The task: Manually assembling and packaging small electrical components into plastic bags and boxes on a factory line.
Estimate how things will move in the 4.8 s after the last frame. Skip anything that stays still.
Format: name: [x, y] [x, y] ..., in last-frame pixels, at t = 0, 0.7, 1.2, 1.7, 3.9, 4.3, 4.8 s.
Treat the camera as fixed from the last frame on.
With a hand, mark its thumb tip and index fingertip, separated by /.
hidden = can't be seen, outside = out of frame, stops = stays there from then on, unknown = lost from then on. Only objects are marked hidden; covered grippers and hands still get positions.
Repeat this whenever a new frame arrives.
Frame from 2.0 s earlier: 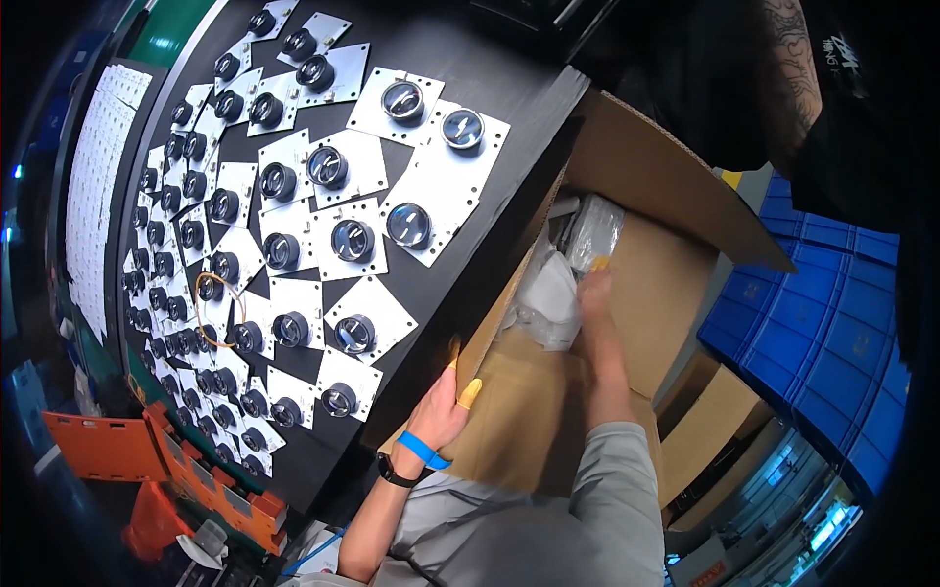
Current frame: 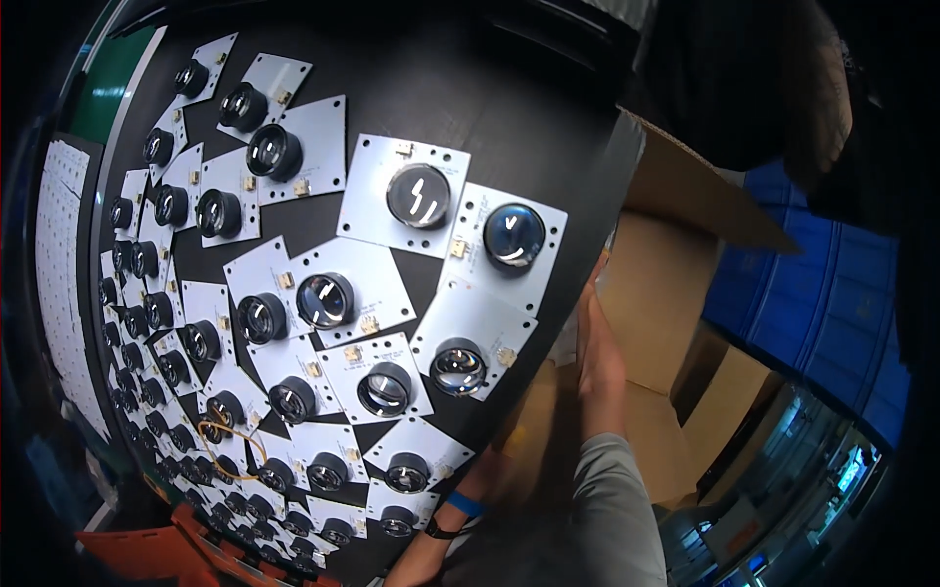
plastic-wrapped stack of circuit boards: hidden hidden hidden hidden [611, 364] [643, 433] [580, 553]
left hand: [525, 433]/[494, 396] [504, 427]/[463, 390] [503, 438]/[494, 424] [505, 429]/[477, 410] [525, 396]/[498, 368] [575, 433]/[582, 414] outside/[469, 570]
right hand: [574, 244]/[597, 242] [540, 243]/[547, 257] [529, 258]/[542, 268] [520, 257]/[537, 265] [660, 378]/[631, 370] [687, 458]/[675, 424] [621, 508]/[621, 454]

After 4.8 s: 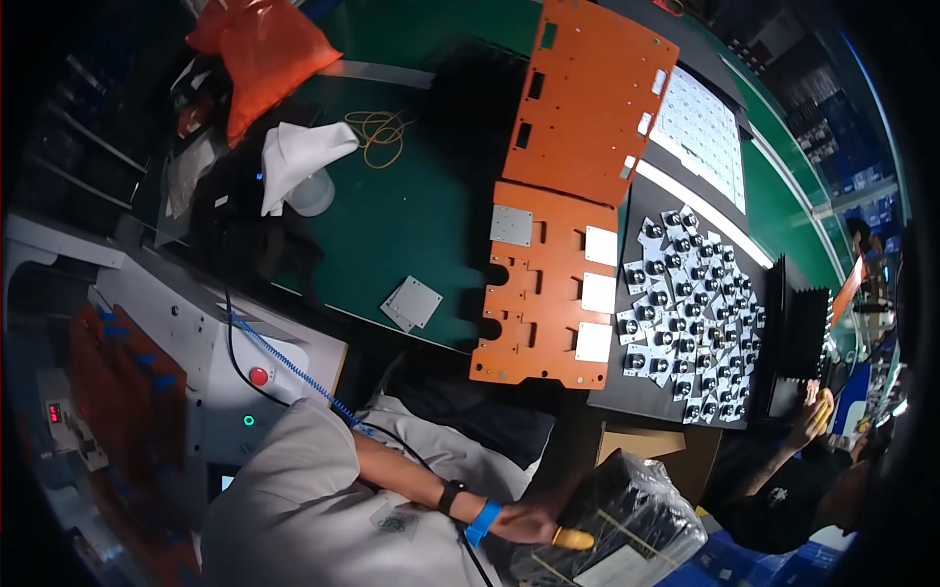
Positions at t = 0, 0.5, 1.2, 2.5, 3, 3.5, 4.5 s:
plastic-wrapped stack of circuit boards: [617, 531] [603, 453] [415, 416] [319, 419] [334, 413] [289, 392] [341, 389]
left hand: [567, 519]/[591, 479] [521, 549]/[565, 456] [294, 360]/[345, 357] [304, 335]/[350, 325] [254, 375]/[284, 350] [206, 458]/[206, 424] [287, 350]/[318, 324]
right hand: [595, 549]/[620, 526] [620, 429]/[657, 345] [503, 466]/[387, 484] [427, 203]/[429, 192] [420, 192]/[424, 180] unknown

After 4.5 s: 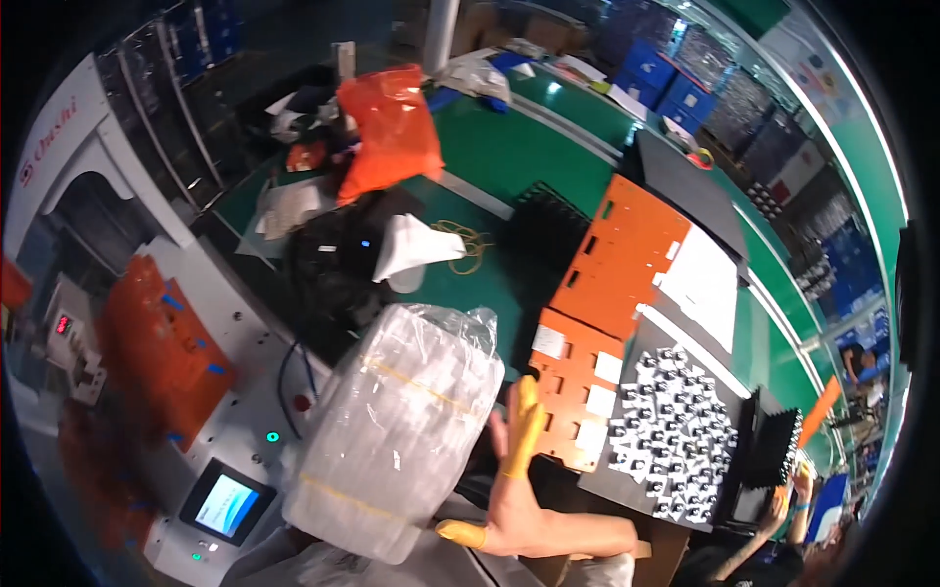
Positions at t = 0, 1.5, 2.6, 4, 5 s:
plastic-wrapped stack of circuit boards: [397, 431] [526, 264] [508, 259] [536, 266] [507, 260]
left hand: [357, 389]/[395, 376] [455, 297]/[474, 294] [410, 297]/[424, 284] [436, 347]/[426, 328] [447, 348]/[444, 340]
right hand: [427, 532]/[523, 400] [571, 279]/[549, 264] [530, 288]/[565, 264] [585, 373]/[576, 349] [469, 358]/[479, 361]

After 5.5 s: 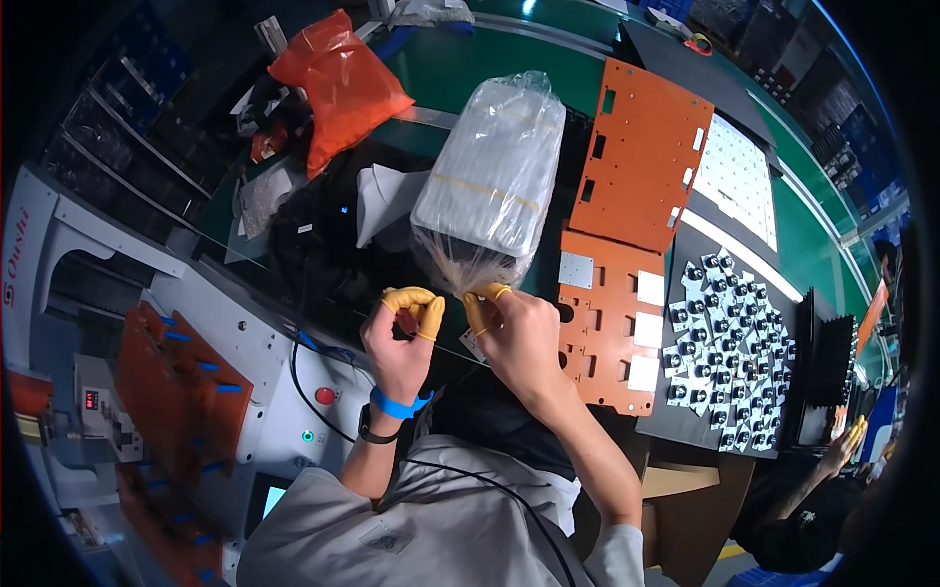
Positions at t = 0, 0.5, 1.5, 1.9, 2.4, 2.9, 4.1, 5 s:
left hand: [439, 301]/[425, 289] [450, 297]/[439, 290] [449, 296]/[436, 292] [450, 298]/[437, 290] [452, 296]/[443, 291] [446, 299]/[447, 287] [447, 289]/[448, 278] [456, 292]/[450, 283]

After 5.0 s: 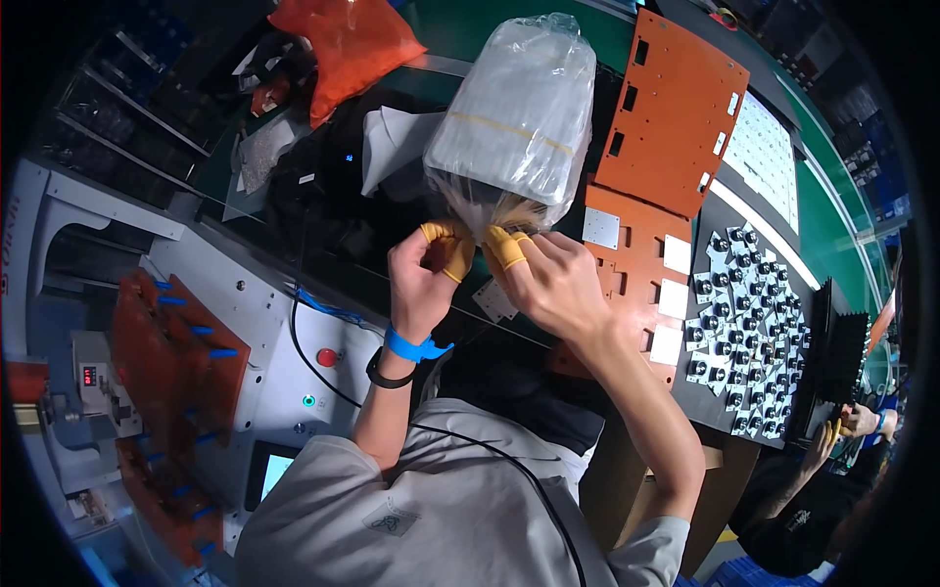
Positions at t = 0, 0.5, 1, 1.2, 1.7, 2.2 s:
right hand: [506, 267]/[515, 262] [504, 272]/[519, 269] [508, 251]/[519, 255] [509, 245]/[517, 243] [506, 254]/[515, 255] [511, 268]/[521, 265]

